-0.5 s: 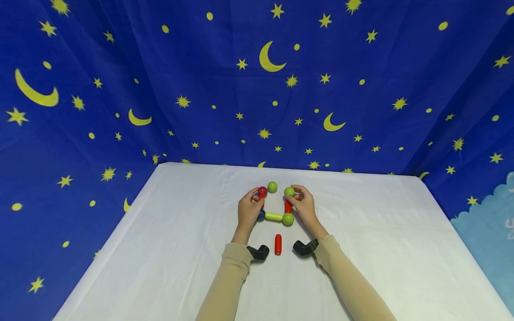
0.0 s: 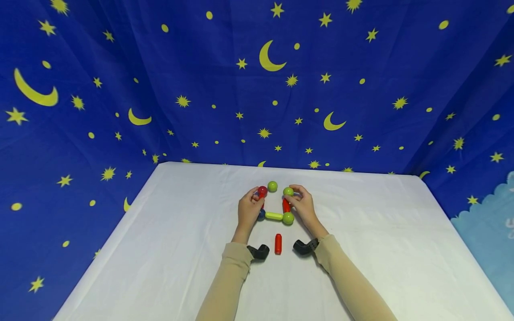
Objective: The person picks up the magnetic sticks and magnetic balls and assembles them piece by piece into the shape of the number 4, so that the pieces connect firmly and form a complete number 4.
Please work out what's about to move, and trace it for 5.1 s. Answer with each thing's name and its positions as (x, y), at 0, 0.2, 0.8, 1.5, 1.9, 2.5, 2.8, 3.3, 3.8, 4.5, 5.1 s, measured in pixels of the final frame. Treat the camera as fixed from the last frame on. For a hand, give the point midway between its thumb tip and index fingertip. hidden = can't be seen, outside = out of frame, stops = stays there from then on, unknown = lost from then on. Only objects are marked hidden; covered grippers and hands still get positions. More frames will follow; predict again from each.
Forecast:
right hand: (285, 192) (285, 192) (285, 192) (287, 190) (292, 193) (297, 203) (297, 210) (292, 222) (276, 236) (271, 244) (276, 237)

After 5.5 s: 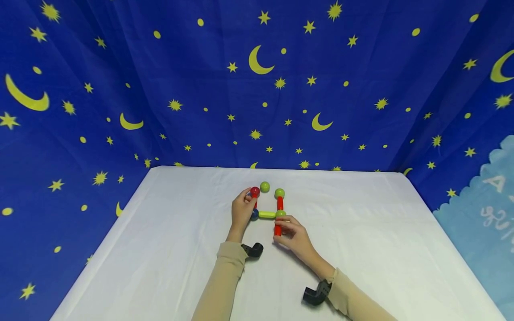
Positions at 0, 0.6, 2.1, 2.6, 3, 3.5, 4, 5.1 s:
right hand: (273, 230) (275, 230) (276, 200) (271, 187) (265, 181) stops

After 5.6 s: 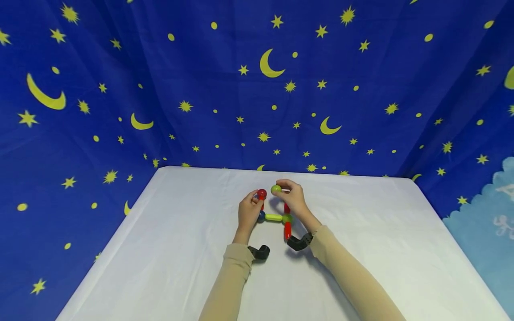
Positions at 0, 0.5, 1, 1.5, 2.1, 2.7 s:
green magnetic ball: (276, 190) (276, 199) (278, 210) (285, 223) (288, 238) (289, 244)
right hand: (272, 187) (273, 196) (275, 208) (280, 222) (284, 238) (286, 244)

